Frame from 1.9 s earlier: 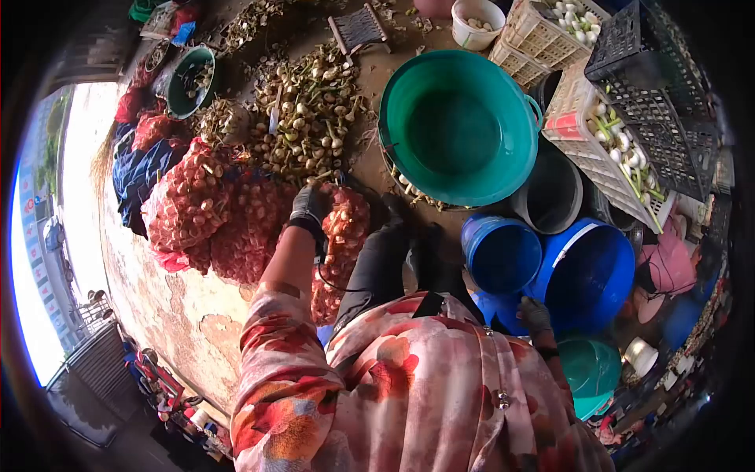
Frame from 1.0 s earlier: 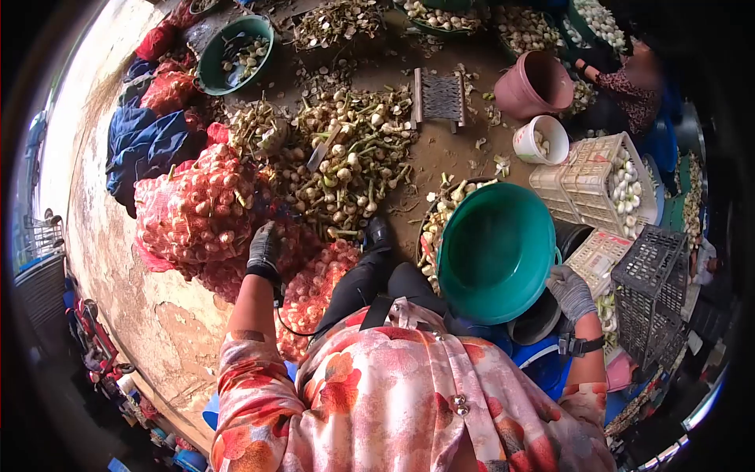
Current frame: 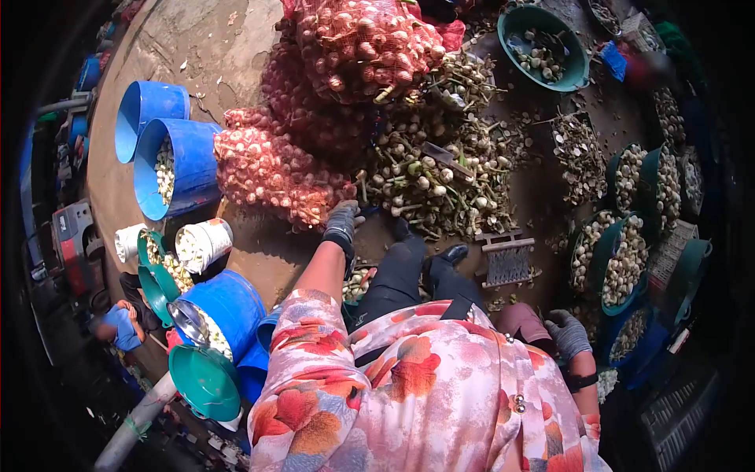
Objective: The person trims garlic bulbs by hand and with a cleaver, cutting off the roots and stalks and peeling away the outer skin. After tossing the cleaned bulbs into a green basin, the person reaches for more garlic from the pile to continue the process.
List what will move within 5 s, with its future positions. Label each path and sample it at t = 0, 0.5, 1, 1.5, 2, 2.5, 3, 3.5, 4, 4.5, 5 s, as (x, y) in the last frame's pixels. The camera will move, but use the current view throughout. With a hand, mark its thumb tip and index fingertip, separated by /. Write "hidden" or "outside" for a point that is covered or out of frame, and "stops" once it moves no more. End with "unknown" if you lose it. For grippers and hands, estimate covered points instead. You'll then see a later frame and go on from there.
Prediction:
cleaver with wooden handle: (442, 157) (442, 157) (442, 157) (442, 157) (440, 153) (437, 152) (438, 169) (459, 177) (463, 154) (469, 142) (464, 204)
garlic bulb with dry stem: hidden hidden hidden hidden (472, 141) (439, 196) (446, 207) (464, 205) (468, 195) (465, 192) (453, 184)
left hand: (354, 200)/(357, 202) (327, 198)/(330, 200) (375, 231)/(379, 229) (475, 164)/(472, 160) (463, 160)/(452, 154) (445, 192)/(446, 189) (449, 202)/(444, 200) (467, 205)/(463, 200) (488, 212)/(466, 191) (491, 206)/(468, 188) (473, 201)/(468, 191)
right hand: (547, 324)/(553, 313) (572, 216)/(572, 201) (538, 129)/(539, 127) (481, 133)/(487, 134) (469, 131)/(466, 133) (462, 175)/(464, 168) (481, 195)/(476, 183) (491, 191)/(489, 183) (475, 184)/(471, 185) (480, 183)/(480, 178) (494, 204)/(493, 200)

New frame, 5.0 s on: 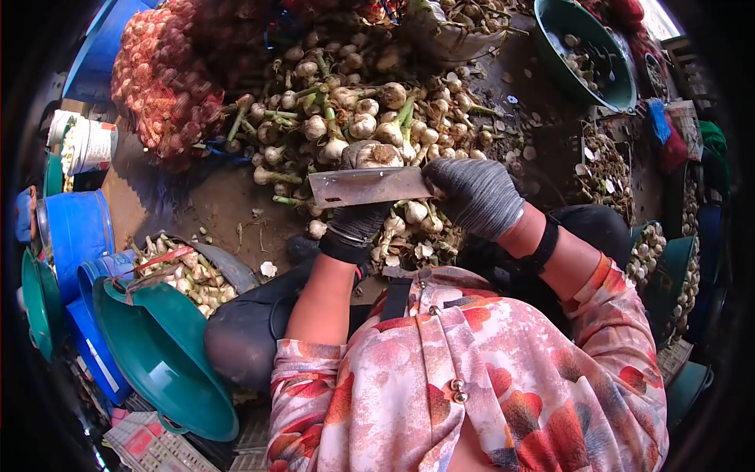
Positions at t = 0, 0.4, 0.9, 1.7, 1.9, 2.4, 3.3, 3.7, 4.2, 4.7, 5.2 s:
cleaver with wooden handle: (372, 186) (384, 207) (421, 59) (339, 131) (323, 173) (367, 198) (369, 140) (394, 125) (415, 100) (387, 131) (438, 92)
garlic bulb with dry stem: (375, 158) (376, 169) (139, 323) (200, 384) stops
garlic bulb with loose skin: hidden hidden hidden (316, 137) (323, 154) (352, 170) (307, 153) (114, 309) (160, 351) stops
large garlic bulb with green stalk: hidden hidden hidden hidden hidden hidden hidden hidden hidden (341, 186) (389, 175)
left hand: (395, 187)/(391, 164) (403, 197)/(378, 167) (130, 317)/(139, 263) (338, 143)/(323, 124) (347, 174)/(334, 145) (378, 203)/(371, 177) (292, 157)/(320, 138) (105, 316)/(99, 239) (329, 99)/(314, 87) (353, 163)/(343, 142) (386, 204)/(354, 127)
right hand: (436, 192)/(436, 179) (441, 187)/(442, 179) (430, 110)/(436, 103) (407, 144)/(402, 124) (401, 170)/(393, 154) (420, 187)/(410, 169) (390, 194)/(393, 173) (399, 175)/(402, 167) (418, 142)/(426, 135) (421, 159)/(423, 144) (427, 130)/(430, 150)

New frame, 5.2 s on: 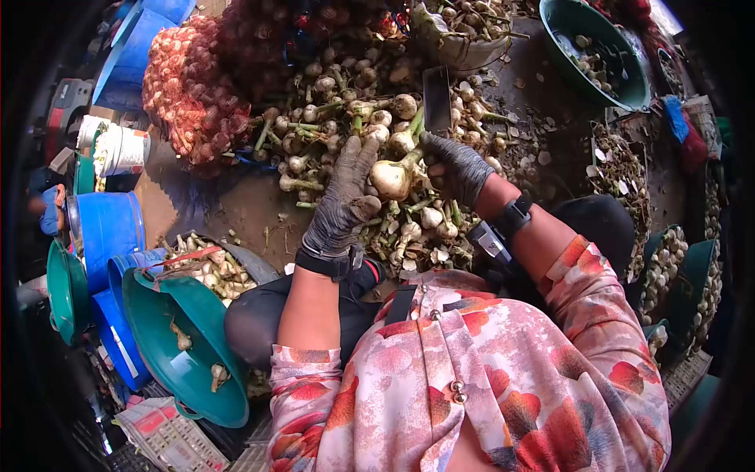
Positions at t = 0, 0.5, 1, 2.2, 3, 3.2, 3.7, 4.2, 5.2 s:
cleaver with wooden handle: (436, 100) (429, 131) (375, 197) (384, 160) (441, 105) (422, 113) (347, 161) (399, 93) (370, 197)
large garlic bulb with green stalk: (390, 178) (407, 174) (388, 162) (342, 169) (193, 342) stops
small garlic bulb with stalk: hidden hidden hidden hidden hidden (355, 170) (361, 200) (377, 191) (380, 166)
left hand: (375, 200)/(356, 136) (431, 212)/(394, 126) (393, 183)/(383, 147) (318, 168)/(345, 140) (344, 127)/(338, 128) (356, 147)/(349, 146) (349, 170)/(355, 160) (407, 198)/(382, 146) (390, 192)/(381, 167)
right hand: (423, 137)/(428, 155) (428, 144)/(422, 159) (436, 198)/(434, 185) (416, 198)/(418, 179) (431, 149)/(436, 153) (429, 157)/(437, 150) (411, 175)/(406, 158) (403, 156)/(409, 155) (431, 200)/(428, 187)

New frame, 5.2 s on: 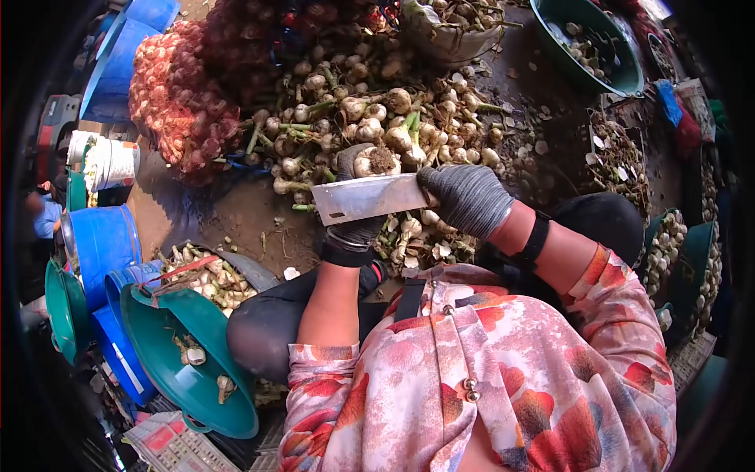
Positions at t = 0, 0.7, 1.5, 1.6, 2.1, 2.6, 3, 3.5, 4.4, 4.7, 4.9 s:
cleaver with wooden handle: (372, 197) (438, 65) (397, 127) (413, 135) (422, 100) (383, 186) (389, 210) (355, 223) (581, 100) (622, 81) (598, 59)
small garlic bulb with stalk: (376, 163) (171, 346) (187, 355) (187, 355) (187, 355) (187, 355) (187, 355) (187, 355) hidden hidden hidden
large round garlic bulb: hidden hidden (394, 169) (386, 178) (387, 165) (380, 157) (390, 177) (353, 179) (174, 365) (194, 357) (194, 357)
left hand: (391, 189)/(380, 165) (162, 312)/(169, 260) (407, 147)/(398, 135) (404, 163)/(397, 146) (404, 201)/(373, 144) (401, 185)/(395, 160) (410, 204)/(389, 172) (368, 207)/(350, 175) (177, 273)/(200, 207) (499, 152)/(482, 138) (500, 162)/(486, 141)
right hand: (435, 196)/(431, 183) (448, 115)/(456, 108) (450, 156)/(445, 139) (451, 164)/(452, 149) (415, 136)/(412, 152) (442, 185)/(443, 174) (447, 199)/(444, 187) (430, 201)/(420, 188) (578, 84)/(571, 75) (607, 88)/(591, 86) (576, 75)/(572, 78)

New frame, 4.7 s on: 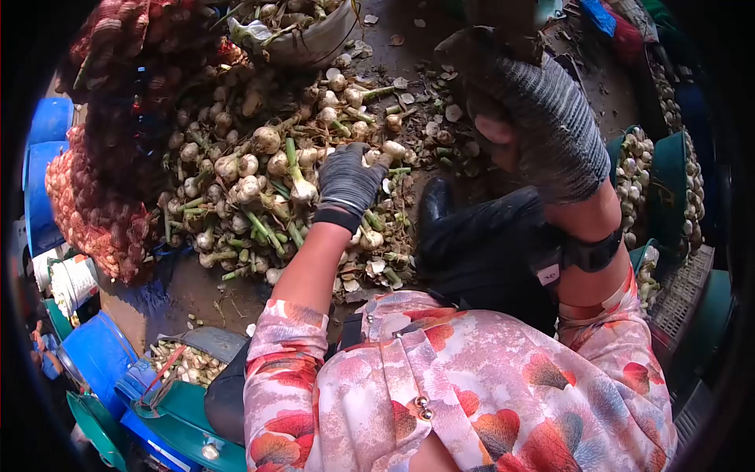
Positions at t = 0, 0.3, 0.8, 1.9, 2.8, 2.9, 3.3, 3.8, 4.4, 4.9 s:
cleaver with wooden handle: (505, 24) outside (256, 192) (235, 281) (232, 209) (217, 232) (258, 200) (273, 177) (299, 151) (232, 183)
garlic bulb with long green stalk: hidden (366, 147) (290, 168) (270, 198) (231, 225) (231, 225) (148, 412) hidden hidden (222, 443)
round garlic bulb: hidden hidden hidden hidden hidden hidden hidden hidden (314, 186) (237, 277)
left hand: (385, 161)/(362, 149) (404, 154)/(383, 135) (287, 187)/(268, 162) (255, 249)/(227, 234) (193, 294)/(182, 273) (185, 304)/(183, 280) (146, 447)/(119, 416) (404, 121)/(394, 108) (319, 172)/(322, 164) (272, 290)/(230, 254)
right hand: (471, 52)/(444, 55) (425, 40)/(427, 43) (336, 178)/(323, 158) (279, 267)/(266, 250) (281, 256)/(276, 238) (270, 281)/(264, 263) (294, 260)/(302, 232) (371, 212)/(360, 180) (360, 182)/(357, 163) (249, 247)/(260, 253)

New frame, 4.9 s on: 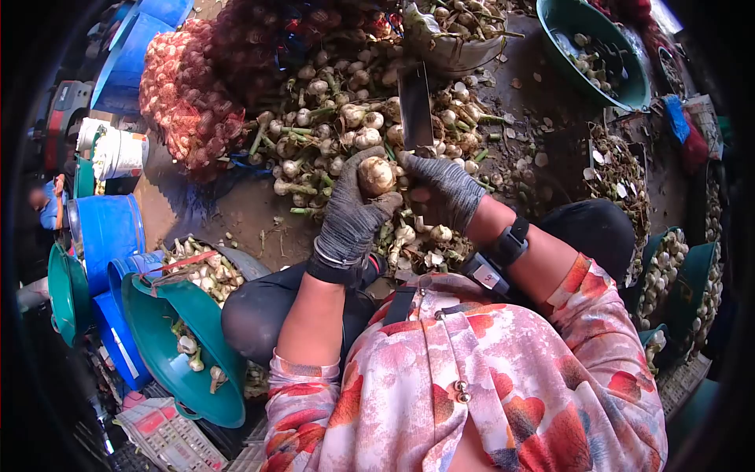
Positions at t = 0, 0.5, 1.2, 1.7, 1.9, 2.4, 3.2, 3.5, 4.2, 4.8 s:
cleaver with wooden handle: (414, 106) (356, 205) (385, 138) (348, 227) (402, 150) (456, 64) (399, 127) (384, 92) (364, 189) (376, 206)
round garlic bulb: (376, 176) (370, 173) (334, 201) (348, 196) (323, 220) hidden hidden hidden hidden hidden
garlic bulb with muddy roots: hidden hidden hidden hidden hidden (397, 98) (398, 149) (378, 179) (376, 161) (387, 175)
left hand: (403, 199)/(379, 156) (379, 201)/(378, 175) (364, 217)/(345, 188) (356, 208)/(352, 188) (333, 229)/(317, 202) (388, 97)/(378, 83) (400, 156)/(398, 142) (388, 197)/(382, 162) (394, 200)/(381, 165) (397, 202)/(388, 168)
right hand: (400, 158)/(400, 170) (420, 203)/(418, 189) (431, 164)/(432, 155) (408, 209)/(403, 202) (441, 160)/(443, 154) (450, 116)/(459, 114) (432, 158)/(433, 141) (391, 150)/(395, 143) (427, 197)/(423, 177) (433, 207)/(430, 195)

